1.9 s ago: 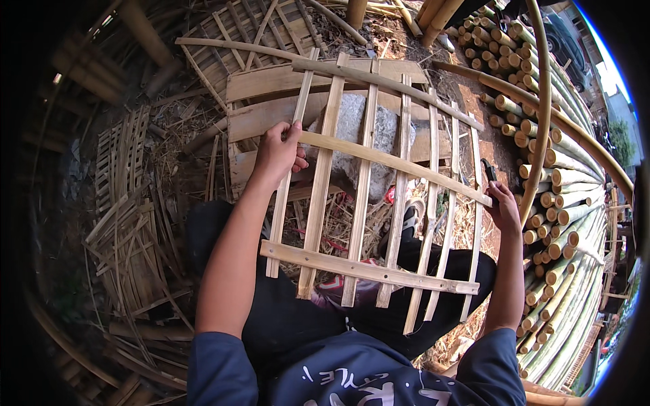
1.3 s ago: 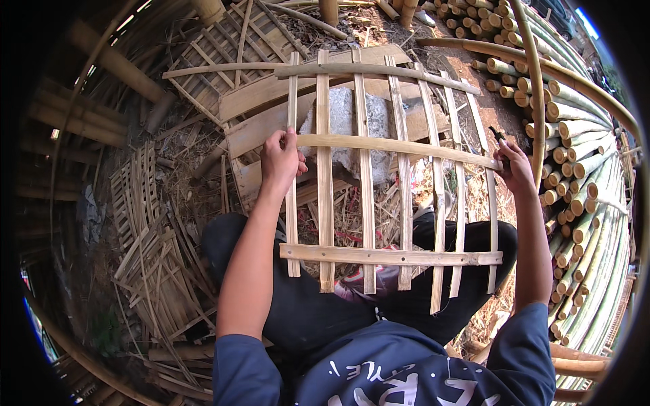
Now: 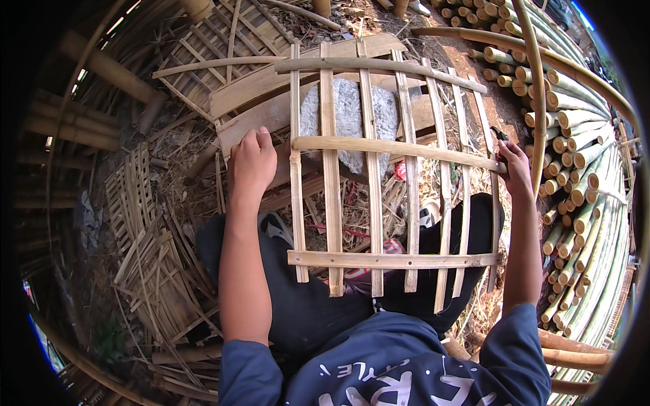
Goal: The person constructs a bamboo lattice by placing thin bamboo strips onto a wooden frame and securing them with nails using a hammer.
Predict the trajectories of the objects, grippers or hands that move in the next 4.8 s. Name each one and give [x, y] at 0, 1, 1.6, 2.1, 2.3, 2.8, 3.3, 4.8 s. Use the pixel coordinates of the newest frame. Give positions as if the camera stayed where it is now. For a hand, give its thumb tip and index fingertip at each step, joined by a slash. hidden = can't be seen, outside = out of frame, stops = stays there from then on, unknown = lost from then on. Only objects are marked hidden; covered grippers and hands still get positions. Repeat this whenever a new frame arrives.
thin bamboo strip: [408, 148] [406, 157] [411, 160] [400, 173] stops
black claw hammer: [501, 137] [499, 141] [504, 142] [524, 151] [534, 150] [487, 133] [358, 153] [388, 114]
small metal nail: hidden hidden hidden hidden hidden hidden [350, 219] [242, 166]
left hand: [261, 127]/[263, 143] [316, 158]/[305, 143] [308, 151]/[297, 132] [269, 145]/[261, 143] [262, 145]/[255, 139] [274, 160]/[271, 146] [343, 227]/[341, 208] [246, 174]/[244, 156]
right hand: [500, 140]/[499, 144] [499, 143]/[495, 142] [502, 144]/[499, 143] [521, 150]/[520, 152] [528, 151]/[528, 154] [469, 171]/[472, 172] [359, 216]/[366, 211] [382, 156]/[391, 120]

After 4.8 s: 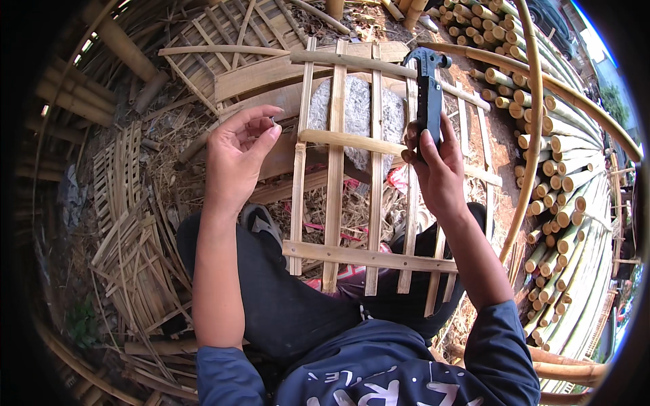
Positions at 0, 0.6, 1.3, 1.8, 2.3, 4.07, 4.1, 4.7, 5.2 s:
thin bamboo strip: [401, 149] [401, 149] [401, 149] [401, 149] [401, 149] [430, 152] [433, 152] [470, 158] [474, 157]
black claw hammer: [429, 96] [416, 110] [363, 94] [372, 108] [394, 105] [533, 136] [539, 143] [548, 190] [542, 192]
small metal nail: [274, 122] [327, 127] hidden hidden hidden hidden hidden hidden hidden
left hand: [278, 131]/[279, 111] [324, 129]/[321, 126] [281, 131]/[276, 128] [304, 133]/[300, 129] [324, 131]/[317, 128] [396, 139]/[393, 136] [400, 138]/[396, 135] [513, 167]/[512, 163] [507, 156]/[503, 155]
right hand: [423, 133]/[428, 104] [413, 137]/[428, 127] [363, 119]/[381, 110] [375, 127]/[392, 120] [392, 125]/[408, 117] [525, 144]/[519, 148] [529, 150]/[523, 153] [541, 194]/[537, 195] [534, 199]/[532, 198]

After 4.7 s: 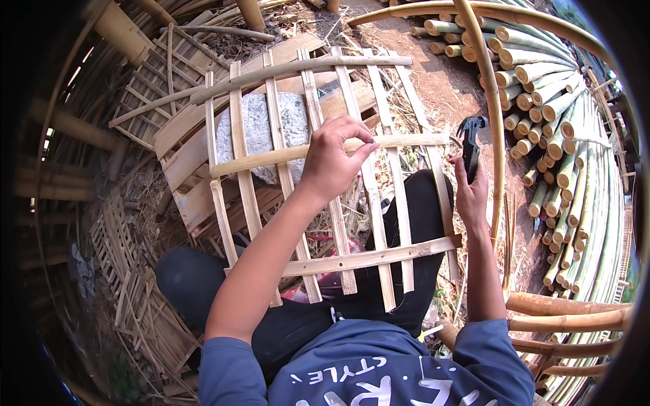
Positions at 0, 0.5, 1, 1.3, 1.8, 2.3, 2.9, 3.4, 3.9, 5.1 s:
bamboo lattice frame: [323, 173] [323, 173] [338, 167] [331, 169] [315, 166] [284, 168] [249, 182] [237, 187] [227, 198] [207, 226]
thin bamboo strip: [350, 145] [366, 139] [366, 141] [360, 140] [345, 140] [310, 142] [265, 152] [250, 159] [239, 168] [188, 216]
black claw hammer: [470, 147] [469, 151] [463, 149] [455, 149] [439, 147] [410, 144] [365, 152] [340, 153] [332, 162] [298, 193]
left hand: [370, 145]/[366, 141] [377, 129]/[371, 130] [375, 133]/[372, 130] [365, 132]/[361, 130] [347, 133]/[342, 133] [303, 139]/[299, 138] [247, 155]/[242, 152] [231, 159]/[227, 159] [221, 171]/[218, 172] [135, 247]/[134, 247]
right hand: [457, 158]/[457, 158] [457, 165]/[456, 163] [451, 163]/[449, 155] [435, 171]/[442, 159] [421, 171]/[428, 156] [388, 167]/[396, 153] [338, 174]/[346, 161] [317, 178]/[323, 164] [308, 187]/[316, 172] [284, 218]/[291, 202]

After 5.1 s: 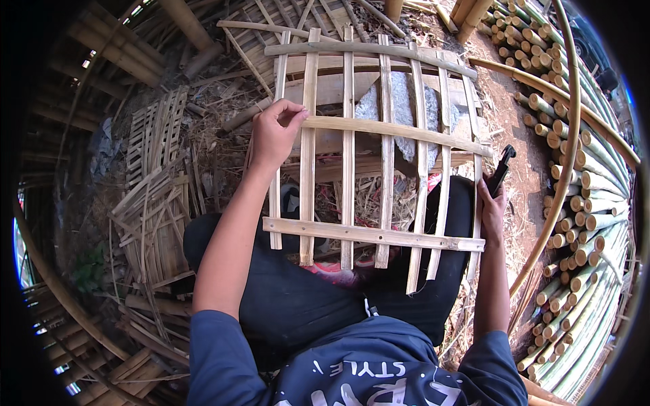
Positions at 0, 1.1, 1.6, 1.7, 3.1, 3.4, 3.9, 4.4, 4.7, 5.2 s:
bamboo lattice frame: [384, 149] [436, 155] [434, 156] stops
thin bamboo strip: [387, 128] [468, 140] [459, 138] [455, 136] [469, 145] stops
black claw hammer: [501, 171] [559, 197] [559, 179] [553, 154] [428, 84] stops
left hand: [306, 114]/[301, 113] [432, 92]/[426, 92] [407, 96]/[401, 96] [404, 95]/[397, 96] [408, 102]/[404, 101] [407, 101]/[404, 101] [413, 107]/[410, 102] [409, 105]/[409, 97] [408, 105]/[407, 98] [404, 108]/[401, 105]
right hand: [480, 181]/[484, 174] [542, 202]/[545, 194] [546, 182]/[550, 181] [538, 158]/[543, 163] [433, 99]/[446, 95] [439, 102]/[447, 95] [436, 101]/[447, 96] stops

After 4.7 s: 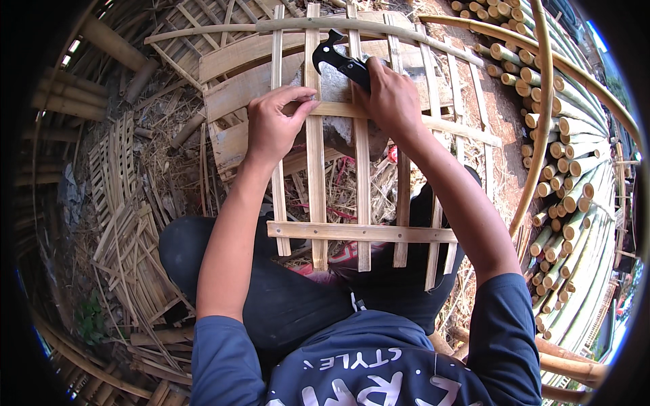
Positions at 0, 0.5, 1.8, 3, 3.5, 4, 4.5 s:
black claw hammer: [343, 64] [343, 63] [347, 67] [336, 67] [334, 59] [317, 84] [286, 121]
small metal nail: [313, 97] [314, 100] [316, 101] [301, 105] [283, 109] [273, 115] [269, 118]
left hand: [315, 100]/[311, 91] [313, 104]/[309, 101] [320, 103]/[310, 102] [304, 108]/[299, 106] [282, 113]/[277, 112] [272, 118]/[267, 119] [269, 122]/[264, 123]
right hand: [355, 82]/[373, 72] [355, 82]/[371, 72] [360, 88]/[372, 77] [339, 85]/[358, 75] [318, 87]/[334, 62] [321, 121]/[328, 87] [297, 146]/[294, 115]

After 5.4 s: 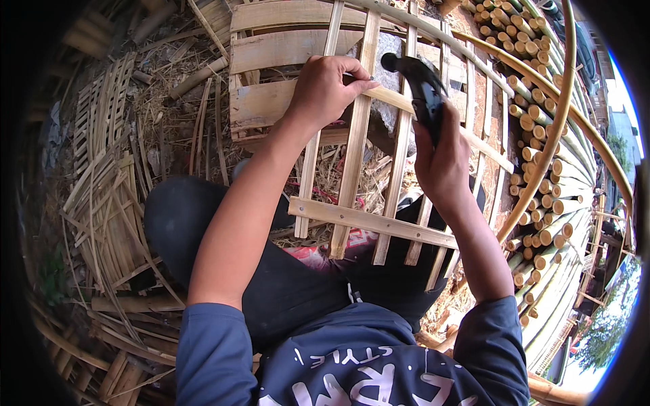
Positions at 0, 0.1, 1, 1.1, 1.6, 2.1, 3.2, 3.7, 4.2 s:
bamboo lattice frame: [416, 129] [416, 129] [420, 129] [421, 130] [432, 125] [436, 118] [432, 111] stops
thin bamboo strip: [408, 105] [408, 105] [454, 117] [456, 117] [468, 112] [465, 103] [446, 87] stops
black claw hammer: [425, 89] [402, 92] [535, 152] [534, 153] [544, 150] [534, 139] [479, 63] [460, 67] [443, 73]
small metal nail: [373, 79] [375, 78] [395, 73] [398, 72] [412, 68] [415, 61] [403, 60] [398, 59] [393, 64]
left hand: [374, 84]/[362, 79] [370, 86]/[359, 83] [397, 77]/[385, 75] [398, 76]/[388, 75] [412, 72]/[404, 68] [415, 65]/[406, 63] [402, 64]/[394, 62] [394, 64]/[389, 62] [389, 69]/[382, 66]
right hand: [417, 124]/[432, 96] [406, 124]/[414, 96] [520, 153]/[518, 157] [521, 154]/[517, 159] [531, 149]/[529, 151] [522, 140]/[519, 141] [469, 93]/[483, 58] [455, 91]/[470, 59] [442, 99]/[454, 66]

